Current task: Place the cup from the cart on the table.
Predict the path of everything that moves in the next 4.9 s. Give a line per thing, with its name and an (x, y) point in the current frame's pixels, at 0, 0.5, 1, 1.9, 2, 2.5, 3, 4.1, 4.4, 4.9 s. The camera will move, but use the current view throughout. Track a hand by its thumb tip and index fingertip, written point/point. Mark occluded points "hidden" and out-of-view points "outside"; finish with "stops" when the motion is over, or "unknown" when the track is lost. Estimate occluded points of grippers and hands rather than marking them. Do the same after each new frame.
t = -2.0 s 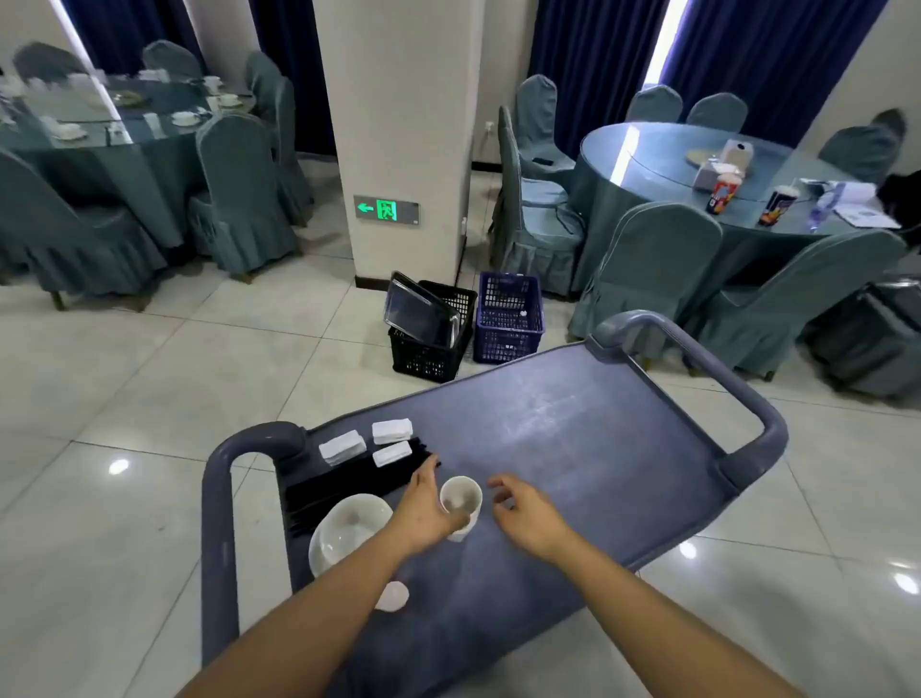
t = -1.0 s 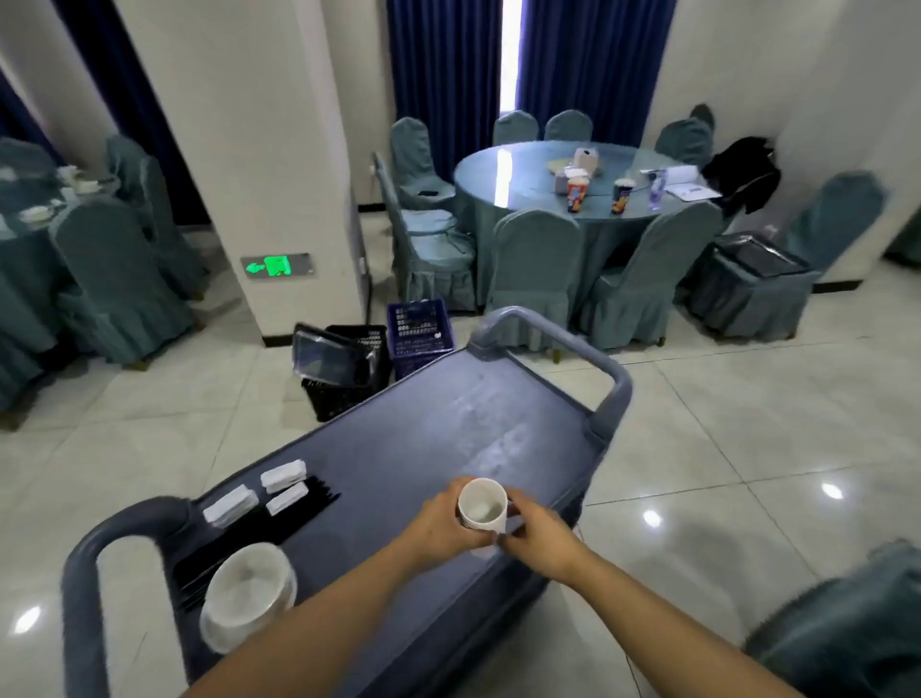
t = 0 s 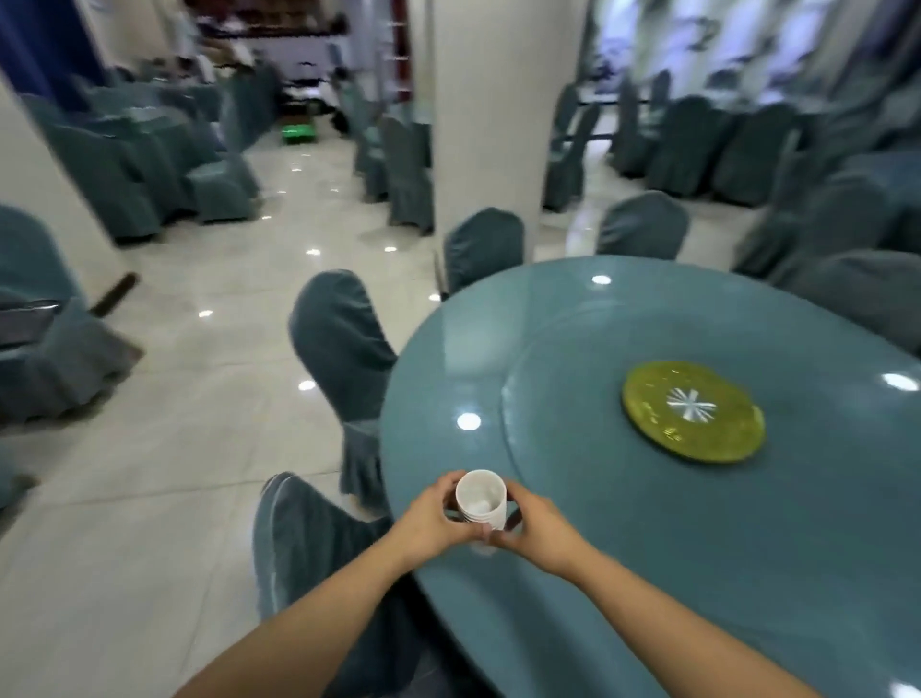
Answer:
stack of white cups: (482, 502) (607, 525) (627, 485) (598, 479) stops
left hand: (491, 537)/(476, 485) (569, 537)/(586, 504) (559, 496)/(561, 475) (573, 505)/(570, 492) (582, 508)/(579, 495) (631, 578)/(637, 566) outside unknown
right hand: (480, 538)/(485, 491) (593, 551)/(617, 515) (613, 504)/(633, 478) (632, 515)/(641, 496) (642, 519)/(649, 503) (699, 633)/(706, 620) outside unknown

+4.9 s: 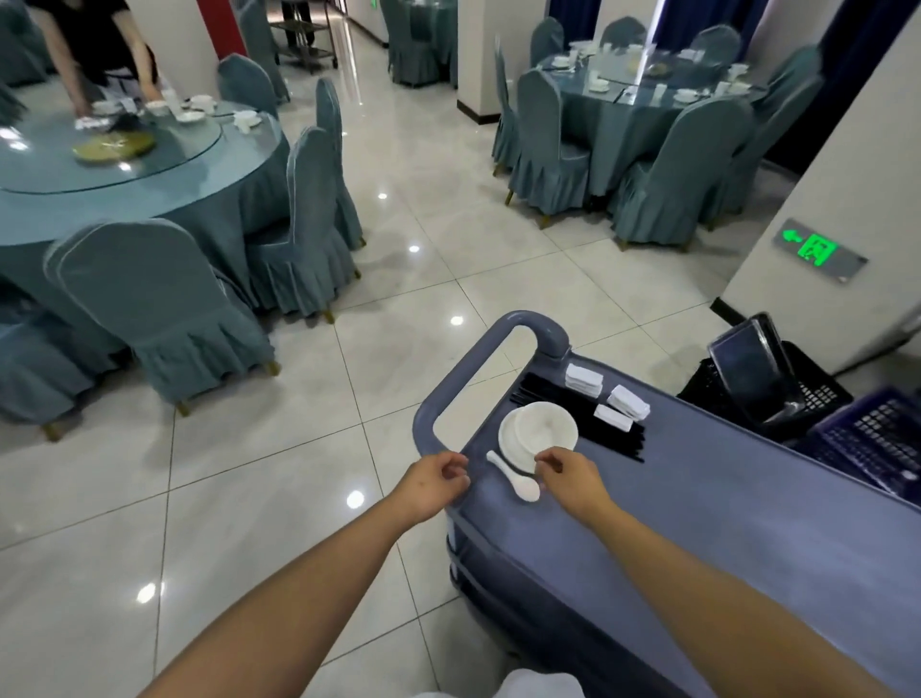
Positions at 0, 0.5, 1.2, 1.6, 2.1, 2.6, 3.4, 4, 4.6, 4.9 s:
white bowl: (544, 432) (549, 420) (572, 426) (609, 433) (524, 438) (177, 682) outside hidden hidden hidden
left hand: (464, 478)/(466, 463) (519, 433)/(514, 423) (544, 427)/(554, 428) (578, 430)/(586, 436) (490, 439)/(499, 449) outside outside unknown
right hand: (543, 466)/(535, 464) (575, 428)/(587, 424) (594, 444)/(590, 444) (636, 447)/(631, 453) (553, 435)/(558, 448) (249, 614)/(257, 639) outside unknown

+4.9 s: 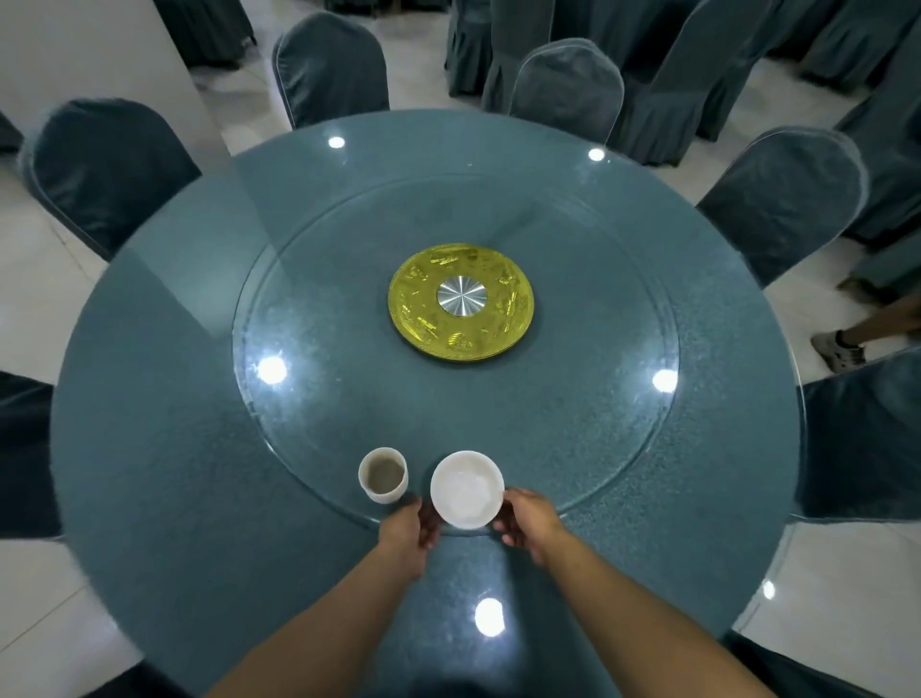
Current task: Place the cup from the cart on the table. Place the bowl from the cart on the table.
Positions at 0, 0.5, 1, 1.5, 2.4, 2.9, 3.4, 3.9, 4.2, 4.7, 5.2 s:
left hand: (423, 496)/(430, 501) (472, 540)/(477, 550) outside outside unknown
right hand: (505, 501)/(493, 502) (574, 552)/(567, 553) outside outside unknown

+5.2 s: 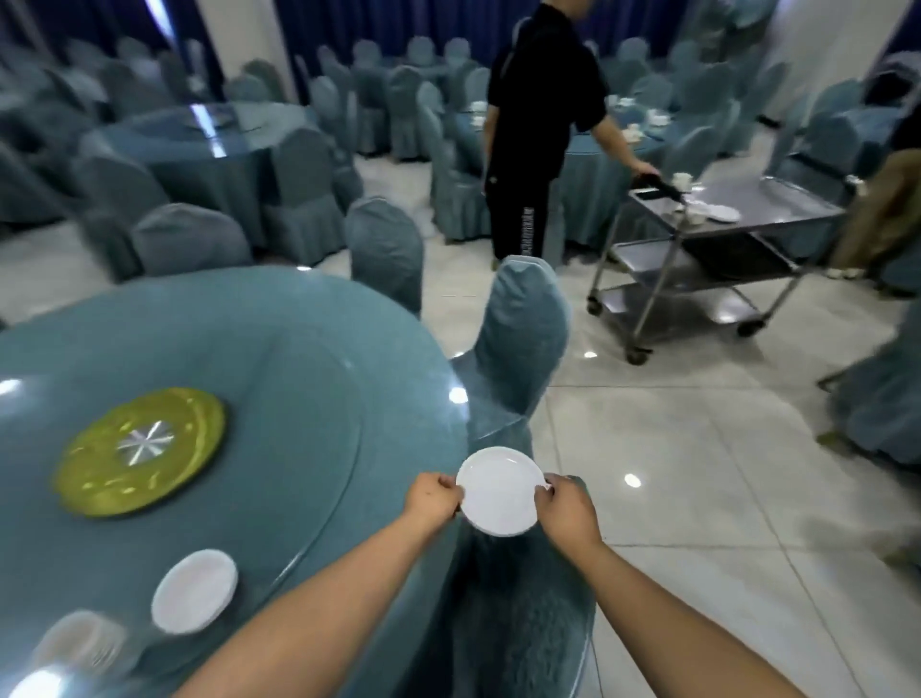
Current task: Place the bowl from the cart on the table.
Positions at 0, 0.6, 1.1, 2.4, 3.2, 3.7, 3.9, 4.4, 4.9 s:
small white plate: (501, 491) (356, 510) (311, 506) (231, 552) (146, 613) (146, 613) (146, 613) hidden hidden
glass turntable with yellow center: (144, 450) (144, 450) (144, 450) (118, 459) (85, 473) (68, 488) (68, 488) (68, 488) hidden
left hand: (458, 499)/(459, 499) (318, 534)/(319, 534) (259, 550)/(272, 551) (225, 670)/(220, 621) outside/(161, 672) (242, 665)/(235, 618) (312, 616)/(313, 575) (613, 592)/(626, 561) outside
right hand: (543, 491)/(536, 497) (398, 499)/(395, 503) (352, 497)/(350, 502) (284, 543)/(282, 548) (252, 559)/(261, 569) (327, 550)/(333, 564) (400, 541)/(407, 558) (685, 619)/(691, 635) outside

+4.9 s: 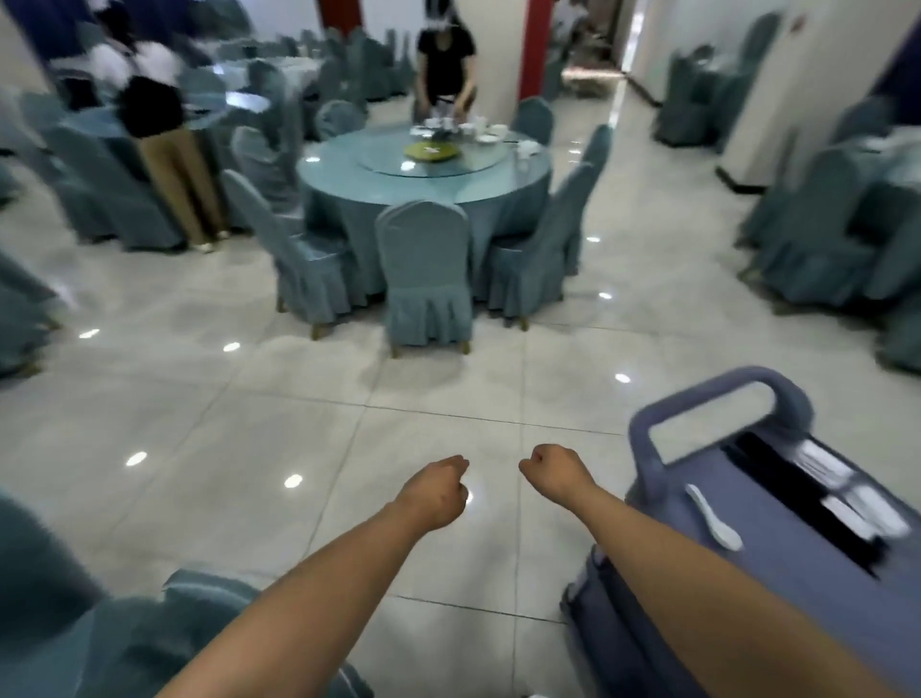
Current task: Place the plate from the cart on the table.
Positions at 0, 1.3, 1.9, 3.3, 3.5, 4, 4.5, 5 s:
white tissue box: (823, 463) (823, 463) (823, 463) (861, 499) (861, 502) (862, 501) (853, 511) (724, 476)
white tissue box: (876, 511) (876, 511) (876, 511) (897, 523) (889, 527) (894, 530) (895, 537) (769, 489)
thin white tissue box: (849, 518) (849, 518) (871, 537) (896, 532) (888, 535) (892, 539) (894, 546) (766, 492)
left hand: (455, 479)/(461, 459) (779, 489)/(780, 489) (830, 492)/(837, 498) (852, 491)/(860, 485) (851, 492)/(858, 486) (853, 496)/(852, 488) (844, 509)/(845, 499) (729, 477)/(711, 465)
right hand: (529, 465)/(542, 477) (910, 544)/(908, 554) (903, 553)/(891, 547) (907, 536)/outside (908, 545)/(917, 537) (918, 553)/(920, 545) (907, 550)/(916, 549) (783, 499)/(786, 492)

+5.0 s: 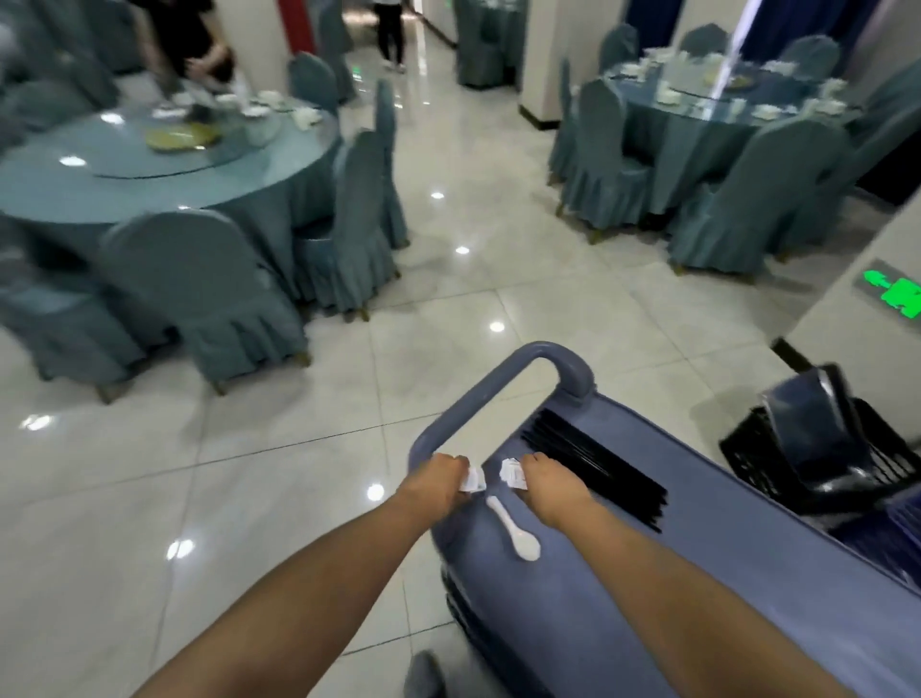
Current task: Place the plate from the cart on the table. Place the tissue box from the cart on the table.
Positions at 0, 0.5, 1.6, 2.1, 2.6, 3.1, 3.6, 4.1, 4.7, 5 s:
white tissue box: (472, 478) (190, 588) outside hidden hidden hidden hidden hidden hidden hidden
white tissue box: (512, 474) (247, 542) outside hidden hidden hidden hidden hidden hidden hidden
thin white tissue box: (515, 472) (249, 539) outside hidden hidden hidden hidden hidden hidden hidden
left hand: (470, 484)/(458, 472) (182, 611)/(171, 598) outside unknown
right hand: (521, 484)/(526, 471) (255, 551)/(270, 523) outside unknown

